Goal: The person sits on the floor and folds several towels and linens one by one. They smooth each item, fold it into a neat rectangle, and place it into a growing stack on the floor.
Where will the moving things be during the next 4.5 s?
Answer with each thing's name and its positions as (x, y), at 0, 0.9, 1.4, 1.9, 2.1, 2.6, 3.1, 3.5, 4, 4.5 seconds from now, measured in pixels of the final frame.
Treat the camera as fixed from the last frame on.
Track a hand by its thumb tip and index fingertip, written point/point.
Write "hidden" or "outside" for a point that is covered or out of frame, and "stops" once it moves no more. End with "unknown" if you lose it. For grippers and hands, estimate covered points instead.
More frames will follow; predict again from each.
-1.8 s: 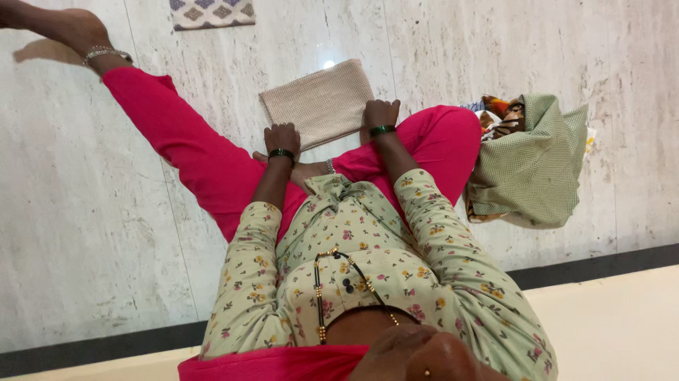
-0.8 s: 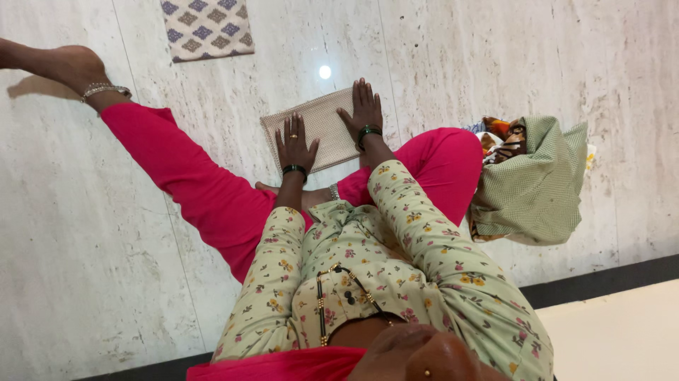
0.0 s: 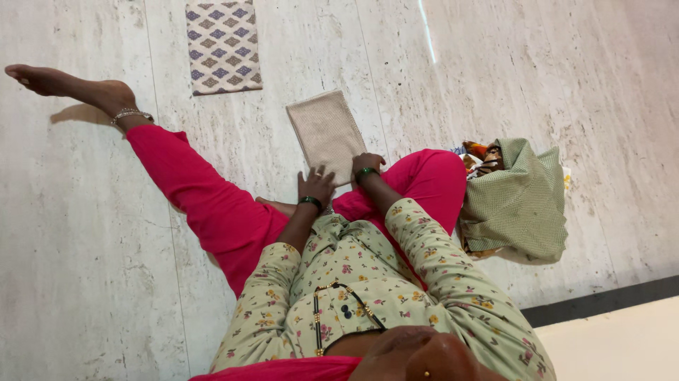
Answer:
beige checked cloth: (327, 138) (323, 135) (326, 146) (324, 159) (325, 162) (325, 159) (326, 171) (340, 164) (307, 133) (220, 3)
left hand: (333, 184)/(331, 172) (326, 179)/(305, 155) (304, 176)/(296, 152) (311, 168)/(295, 147) (308, 165)/(292, 145) (306, 158)/(287, 141) (299, 168)/(269, 157) (313, 151)/(310, 160) (270, 114)/(298, 106) outside
right hand: (351, 155)/(361, 162) (313, 161)/(310, 139) (345, 159)/(363, 132) (309, 170)/(315, 152) (292, 176)/(294, 150) (344, 139)/(355, 118) (348, 152)/(361, 128) (363, 139)/(384, 127) (350, 155)/(380, 134) (349, 165)/(382, 137)

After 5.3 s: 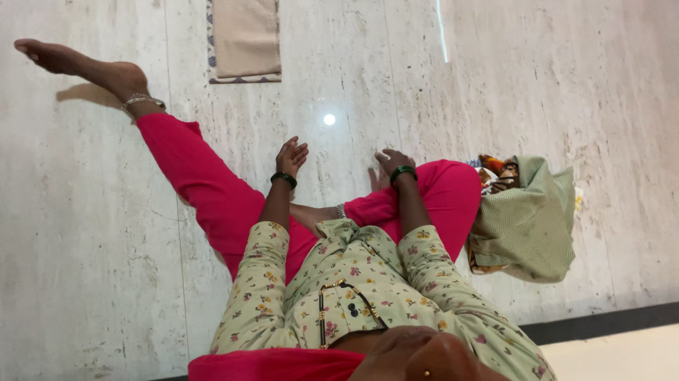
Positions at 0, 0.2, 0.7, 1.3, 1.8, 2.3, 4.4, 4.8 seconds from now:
green checked cloth: (524, 221) (524, 221) (530, 218) (533, 221) (429, 99) (325, 135) (346, 95) (344, 65)
left hand: (293, 138)/(297, 134) (306, 146)/(310, 144) (326, 167)/(329, 165) (323, 168)/(326, 166) (298, 159)/(311, 158) (258, 156)/(260, 148) (271, 58)/(274, 54) (281, 121)/(283, 117)
right hand: (373, 154)/(381, 149) (457, 146)/(469, 138) (510, 205)/(520, 199) (549, 191)/(551, 192) (403, 151)/(404, 137) (360, 175)/(361, 171) (448, 69)/(451, 66) (391, 112)/(390, 108)

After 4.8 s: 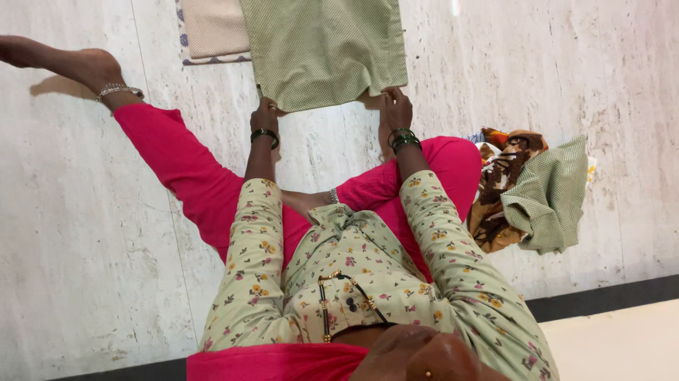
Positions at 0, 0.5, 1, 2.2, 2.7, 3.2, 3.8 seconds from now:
green checked cloth: (327, 44) (324, 44) (323, 94) (331, 137) (332, 140) (331, 133) (277, 114)
left hand: (271, 106)/(273, 101) (273, 112)/(273, 98) (269, 146)/(267, 141) (329, 130)/(326, 122) (331, 128)/(332, 119) (315, 79)/(314, 73) (75, 133)/(69, 123)
right hand: (387, 90)/(385, 86) (387, 92)/(386, 87) (396, 130)/(397, 125) (344, 126)/(347, 112) (339, 134)/(352, 112) (319, 124)/(346, 104) (454, 98)/(460, 92)

